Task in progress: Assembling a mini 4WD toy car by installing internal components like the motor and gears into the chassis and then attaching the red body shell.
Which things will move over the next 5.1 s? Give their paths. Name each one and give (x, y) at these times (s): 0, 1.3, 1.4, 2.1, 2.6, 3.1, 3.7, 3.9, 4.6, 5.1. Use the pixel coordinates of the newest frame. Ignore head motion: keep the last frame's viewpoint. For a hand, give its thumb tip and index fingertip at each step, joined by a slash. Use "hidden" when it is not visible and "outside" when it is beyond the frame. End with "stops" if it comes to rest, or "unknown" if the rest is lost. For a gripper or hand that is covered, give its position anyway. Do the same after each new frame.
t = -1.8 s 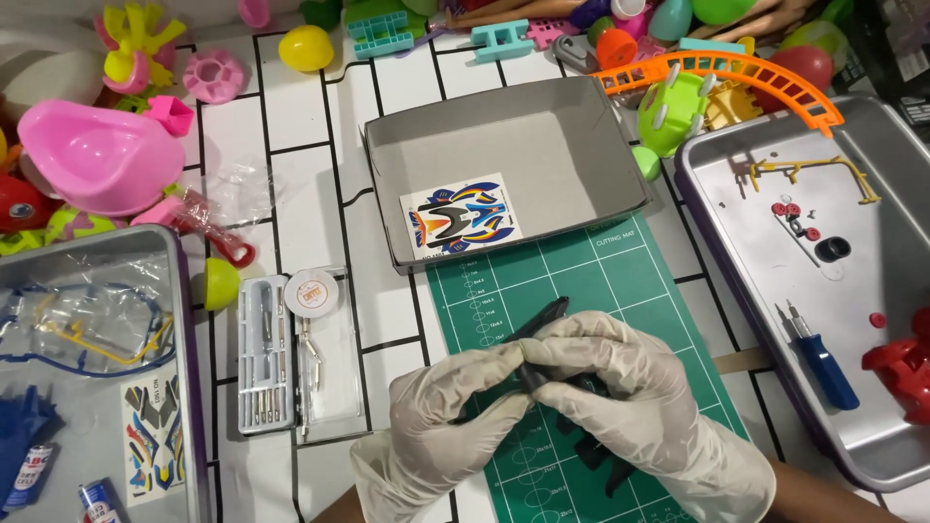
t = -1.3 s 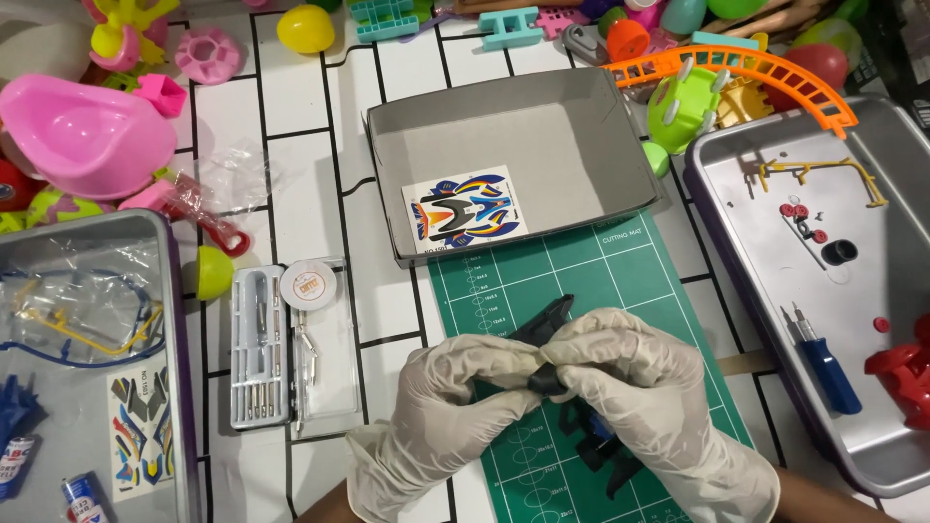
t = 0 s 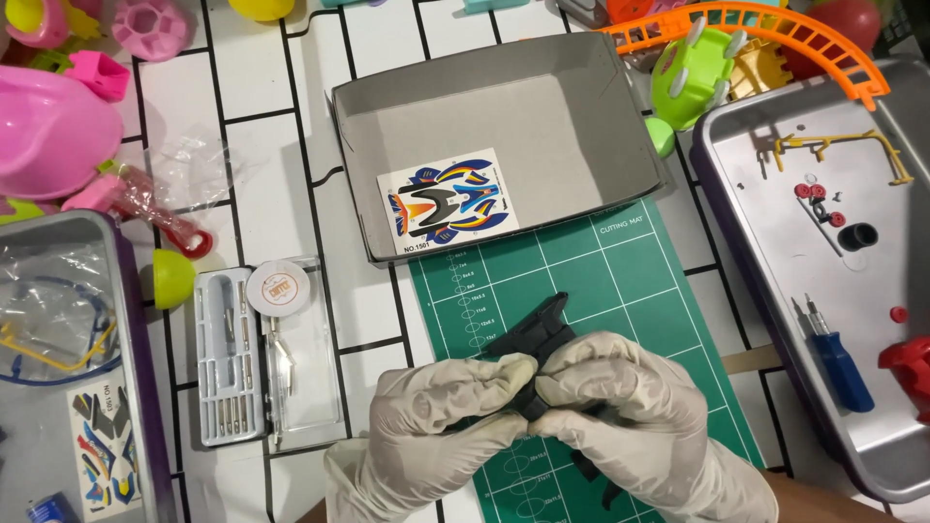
small black wheel: (530, 401) (538, 389) (538, 388) (527, 389) (528, 392) (529, 401) (533, 383) (530, 379) stops
left hand: (530, 414)/(535, 380) (530, 403)/(516, 385) (524, 404)/(506, 402) (527, 416)/(504, 369) (536, 422)/(512, 365) (533, 428)/(511, 385) (523, 410)/(506, 386) (512, 401)/(499, 358) (511, 395)/(502, 371) (511, 396)/(492, 392)
right hand: (538, 429)/(573, 397) (545, 396)/(536, 366) (545, 394)/(534, 369) (536, 412)/(523, 365) (531, 412)/(543, 384) (539, 422)/(530, 365) (550, 407)/(550, 371) (533, 407)/(536, 352) (529, 393)/(539, 364) (530, 396)/(538, 354)

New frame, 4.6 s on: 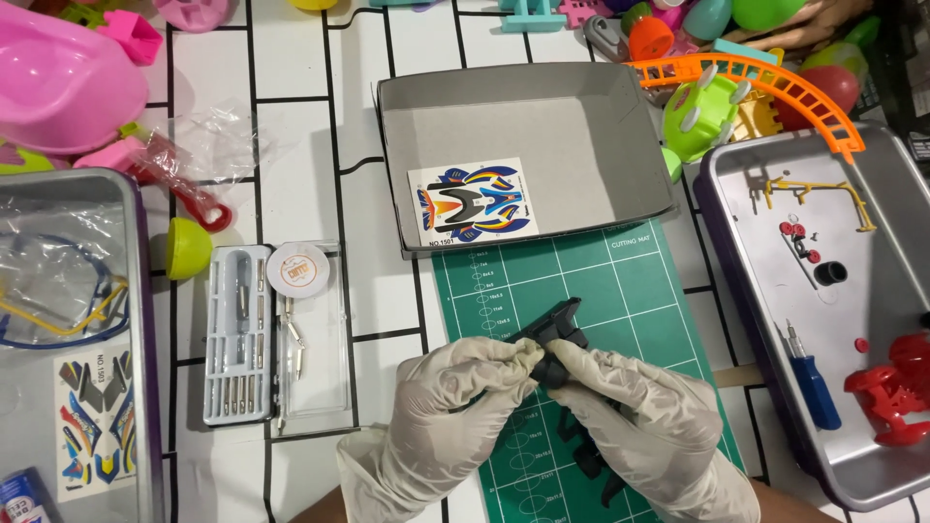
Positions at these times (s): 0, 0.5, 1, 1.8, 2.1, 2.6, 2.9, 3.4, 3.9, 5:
small black wheel: (551, 370) (553, 367) (554, 377) (550, 381) (543, 378) (570, 346) (706, 333) outside (840, 341) (840, 341)
left hand: (531, 387)/(524, 364) (536, 386)/(523, 379) (531, 390)/(520, 372) (556, 403)/(546, 369) (540, 387)/(542, 373) (531, 372)/(520, 323) (506, 345)/(494, 287) (496, 330)/(497, 297) (490, 319)/(489, 288) (506, 335)/(504, 301)
right hand: (548, 386)/(566, 357) (551, 388)/(565, 347) (547, 397)/(585, 377) (567, 404)/(568, 372) (556, 408)/(557, 379) (592, 372)/(604, 314) (740, 360)/(758, 312) outside outside (843, 302)/(842, 264)

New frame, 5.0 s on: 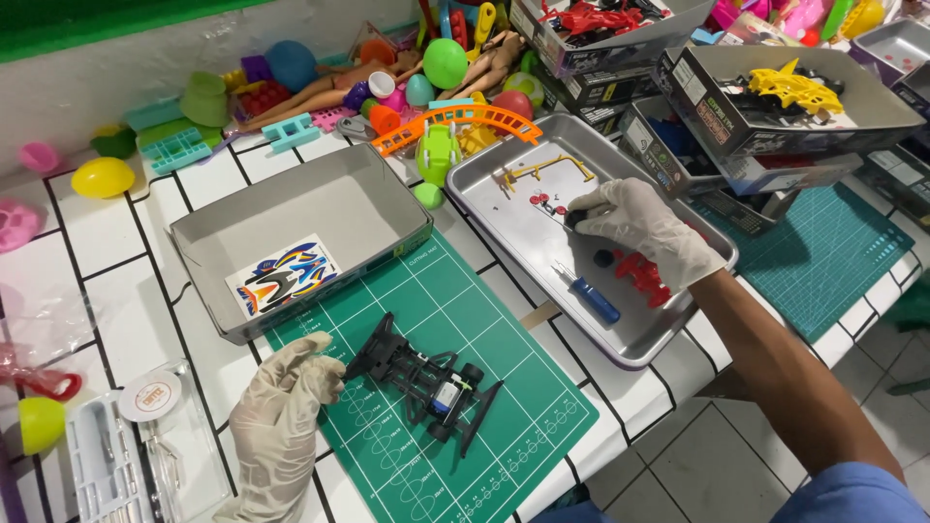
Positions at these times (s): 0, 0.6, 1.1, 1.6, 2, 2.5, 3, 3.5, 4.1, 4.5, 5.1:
small black wheel: (575, 218) (521, 245) (356, 371) (343, 364) (342, 371) (350, 384) (487, 288) (589, 216) (578, 223) (581, 227) (585, 232)
left hand: (322, 363)/(322, 340) (345, 374)/(340, 356) (353, 374)/(345, 350) (351, 379)/(338, 361) (357, 385)/(334, 361) (341, 389)/(341, 391) (335, 374)/(326, 346) (319, 376)/(297, 322) (326, 371)/(310, 325) (381, 403)/(373, 372) (265, 366)/(296, 332)
right hand: (579, 232)/(569, 208) (520, 265)/(508, 232) (347, 390)/(321, 359) (347, 378)/(331, 354) (353, 381)/(340, 363) (353, 396)/(346, 371) (342, 381)/(311, 361) (596, 227)/(573, 212) (574, 221)/(580, 228) (557, 254)/(551, 236) (611, 256)/(605, 237)

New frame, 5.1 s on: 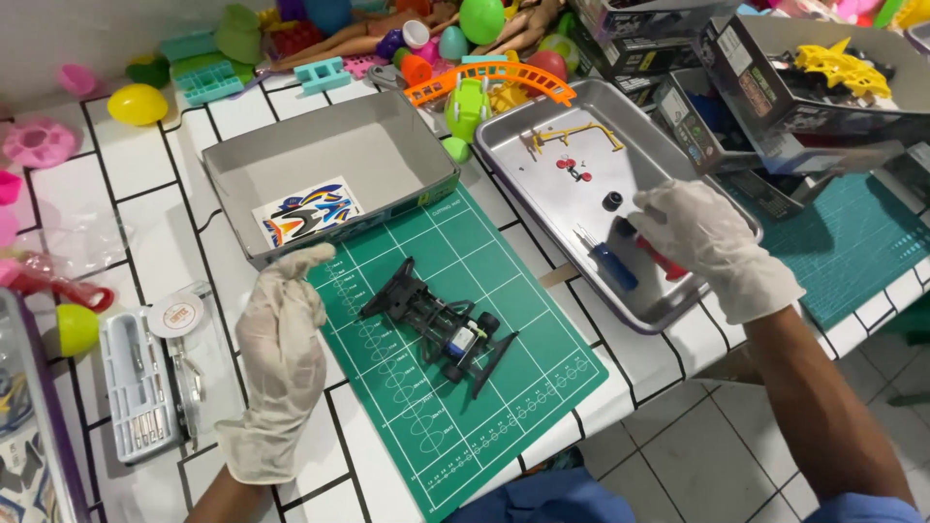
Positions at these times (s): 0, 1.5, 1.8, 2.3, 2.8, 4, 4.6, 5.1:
black toy car chassis with motor: (440, 327) (440, 327) (440, 327) (440, 327) (440, 327) (440, 327) (440, 327) (418, 315)
small black wheel: (625, 228) (421, 300) (418, 301) (421, 305) (416, 307) (392, 313) (450, 214) (461, 227)
thin metal axle rod: hidden (398, 319) (398, 319) (399, 323) (397, 324) (379, 325) (424, 239) (436, 262)
left hand: (294, 286)/(325, 257) (367, 327)/(349, 313) (362, 327)/(362, 326) (361, 322)/(354, 349) (357, 323)/(349, 358) (367, 325)/(352, 363) (380, 306)/(354, 267) (385, 307)/(374, 278)
right hand: (634, 223)/(631, 204) (378, 298)/(371, 284) (379, 298)/(371, 281) (381, 303)/(375, 285) (381, 308)/(377, 289) (372, 310)/(364, 291) (442, 208)/(441, 189) (467, 222)/(453, 195)

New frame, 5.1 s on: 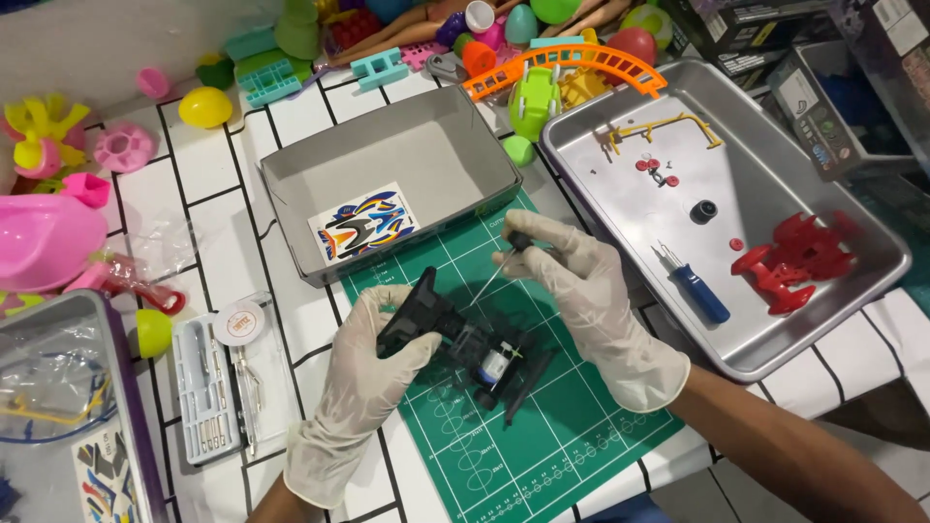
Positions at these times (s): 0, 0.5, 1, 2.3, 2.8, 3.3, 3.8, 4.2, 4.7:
black toy car chassis with motor: (468, 344) (466, 378) (468, 379) (498, 375) (486, 370) (479, 380) (444, 292) (467, 316) (446, 321)
small black wheel: (519, 240) (507, 269) (504, 270) (450, 322) (435, 320) (411, 319) (387, 318) (414, 345) hidden
small black wheel: (703, 212) (703, 212) (703, 212) (703, 212) (703, 212) (703, 212) (703, 212) (708, 202) (690, 227)
thin metal axle rod: (490, 280) (473, 297) (471, 297) hidden hidden hidden hidden (479, 364) (485, 350)
left hand: (432, 339)/(422, 303) (433, 361)/(433, 329) (436, 363)/(434, 333) (433, 383)/(421, 345) (433, 373)/(415, 348) (443, 363)/(438, 299) (409, 321)/(410, 288) (435, 346)/(446, 314) (443, 358)/(460, 358)
right hand: (525, 254)/(511, 218) (517, 287)/(505, 250) (513, 289)/(499, 252) (453, 325)/(450, 310) (449, 364)/(437, 318) (452, 357)/(430, 332) (682, 220)/(684, 182) (695, 215)/(697, 197) (691, 239)/(676, 215)

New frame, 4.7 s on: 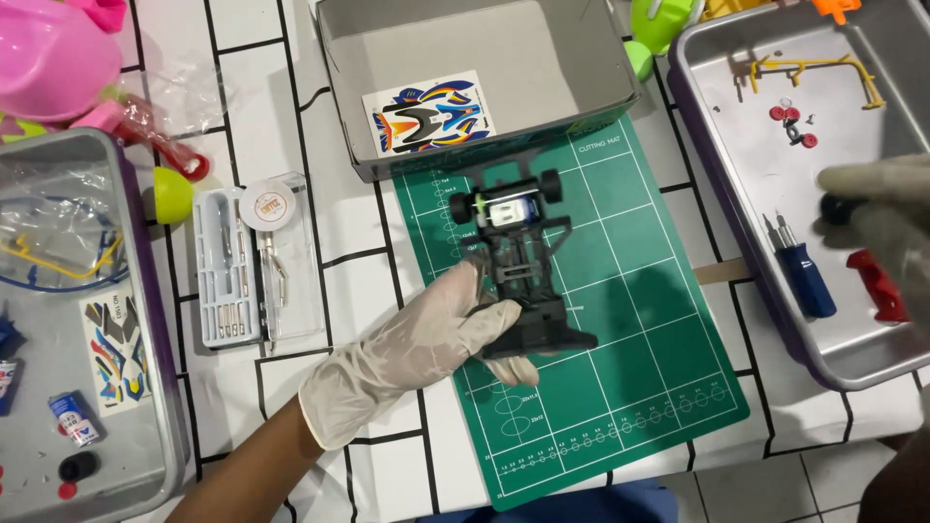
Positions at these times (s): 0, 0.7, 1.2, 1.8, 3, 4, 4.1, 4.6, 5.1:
black toy car chassis with motor: (519, 261) (490, 267) (493, 259) (485, 261) (478, 259) (473, 278) (470, 276) (468, 279) (458, 301)
small black wheel: (838, 208) (588, 281) (567, 275) (569, 267) (559, 239) (547, 245) (545, 243) (541, 248) (527, 270)
thin metal axle rod: (574, 308) (561, 293) hidden hidden hidden hidden hidden hidden hidden
left hand: (524, 308)/(535, 310) (525, 316)/(538, 313) (524, 311)/(526, 291) (522, 310)/(525, 312) (482, 298)/(505, 282) (519, 308)/(504, 284) (516, 307)/(499, 278) (517, 308)/(495, 277) (422, 313)/(466, 310)
right hand: (836, 223)/(820, 189) (594, 278)/(576, 249) (573, 296)/(569, 252) (585, 277)/(567, 254) (518, 344)/(560, 225) (523, 329)/(548, 224) (519, 328)/(546, 223) (511, 321)/(546, 211) (510, 331)/(557, 229)

